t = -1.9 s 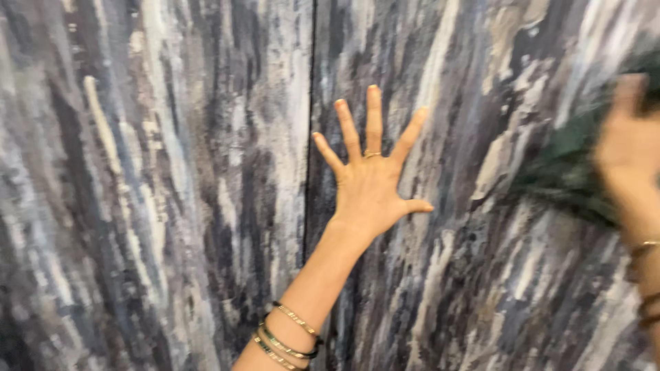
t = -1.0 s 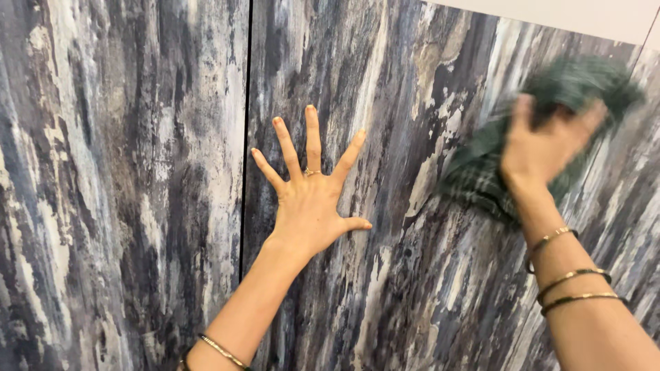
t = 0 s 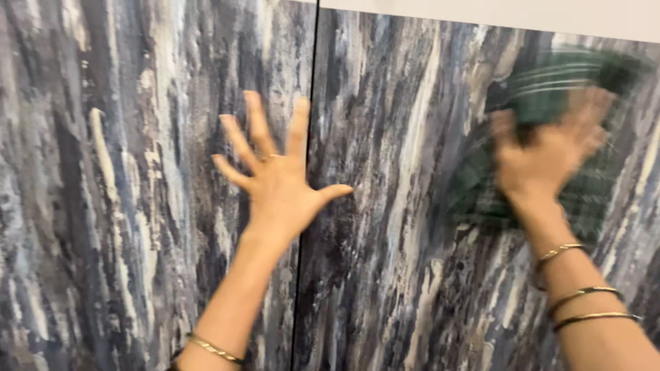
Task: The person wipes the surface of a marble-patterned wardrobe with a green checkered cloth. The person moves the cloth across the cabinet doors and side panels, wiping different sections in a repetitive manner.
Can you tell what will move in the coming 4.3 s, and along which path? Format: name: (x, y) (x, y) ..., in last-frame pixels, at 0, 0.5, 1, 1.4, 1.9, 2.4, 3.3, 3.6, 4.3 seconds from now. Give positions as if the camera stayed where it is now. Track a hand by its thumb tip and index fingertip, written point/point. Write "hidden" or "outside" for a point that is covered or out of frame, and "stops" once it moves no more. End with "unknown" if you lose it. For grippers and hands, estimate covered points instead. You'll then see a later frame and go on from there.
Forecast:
green checkered cloth: (541, 144) (414, 136) (420, 107) (356, 229) (489, 156) (554, 171) (598, 221) (521, 197) (528, 238)
left hand: (352, 196)/(302, 107) (312, 215)/(228, 116) (299, 235)/(240, 125) (286, 251)/(254, 137) (338, 236)/(276, 129) (385, 257)/(359, 148) (385, 274)/(377, 164) (379, 273)/(370, 164) (377, 274)/(367, 165)
right hand: (496, 119)/(538, 110) (369, 158)/(384, 143) (362, 107)/(386, 110) (343, 258)/(310, 235) (445, 139)/(466, 138) (516, 142)/(539, 137) (611, 174)/outside (479, 209)/(504, 175) (501, 216)/(563, 219)

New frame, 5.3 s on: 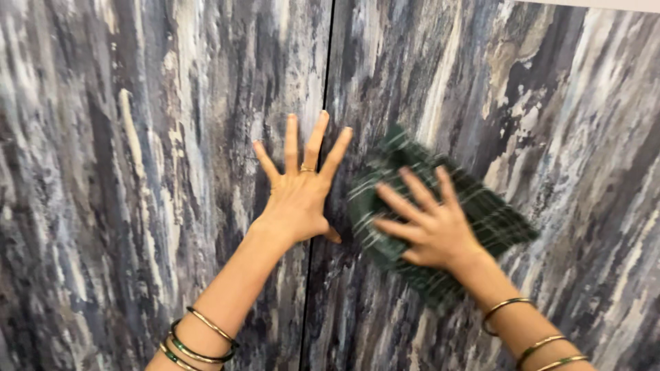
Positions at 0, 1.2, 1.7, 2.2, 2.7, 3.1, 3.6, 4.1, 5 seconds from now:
green checkered cloth: (435, 214) (391, 146) (369, 169) (357, 261) (469, 173) (445, 226) (506, 298) (575, 256) (548, 313)
left hand: (338, 241)/(350, 132) (281, 245)/(260, 129) (277, 249)/(262, 133) (278, 246)/(262, 131) (285, 248)/(268, 132) (326, 236)/(285, 125) (390, 268)/(404, 168) (395, 278)/(424, 185) (404, 281)/(431, 186)
right hand: (394, 239)/(379, 212) (345, 184)/(342, 154) (339, 192)/(325, 177) (354, 290)/(308, 279) (423, 195)/(433, 178) (423, 259)/(403, 221) (492, 316)/(456, 299) (587, 220)/(628, 239) (588, 282)/(604, 325)

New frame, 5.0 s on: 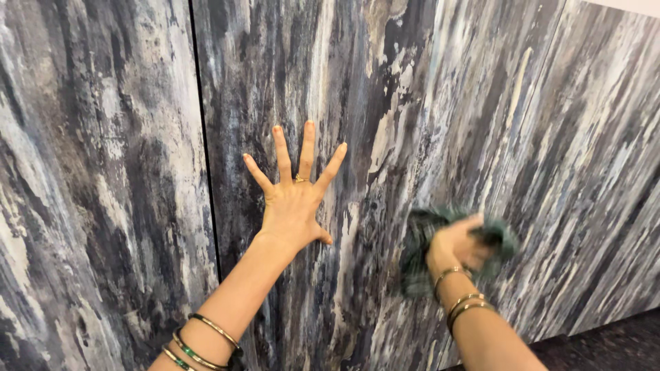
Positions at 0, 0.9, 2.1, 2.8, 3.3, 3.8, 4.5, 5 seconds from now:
green checkered cloth: (454, 247) (399, 206) (308, 163) (262, 158) (278, 275) (343, 216) (416, 160) (408, 243)
left hand: (330, 246)/(344, 146) (289, 235)/(287, 121) (179, 267)/(173, 139) (158, 273)/(149, 142) (168, 277)/(159, 151) (211, 289)/(227, 173) (236, 301)/(280, 203) (273, 295)/(326, 207)
right hand: (481, 215)/(493, 247) (377, 231)/(371, 202) (262, 199)/(255, 167) (232, 205)/(218, 173) (274, 296)/(230, 304) (317, 248)/(298, 229) (378, 179)/(396, 141) (393, 261)/(388, 247)

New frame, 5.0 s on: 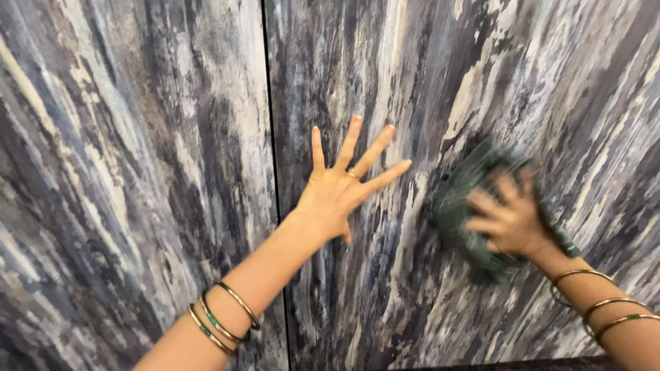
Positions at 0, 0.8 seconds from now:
green checkered cloth: (493, 209) (522, 201)
left hand: (345, 241)/(409, 158) (361, 235)/(429, 154)
right hand: (472, 227)/(469, 211) (540, 167)/(571, 197)

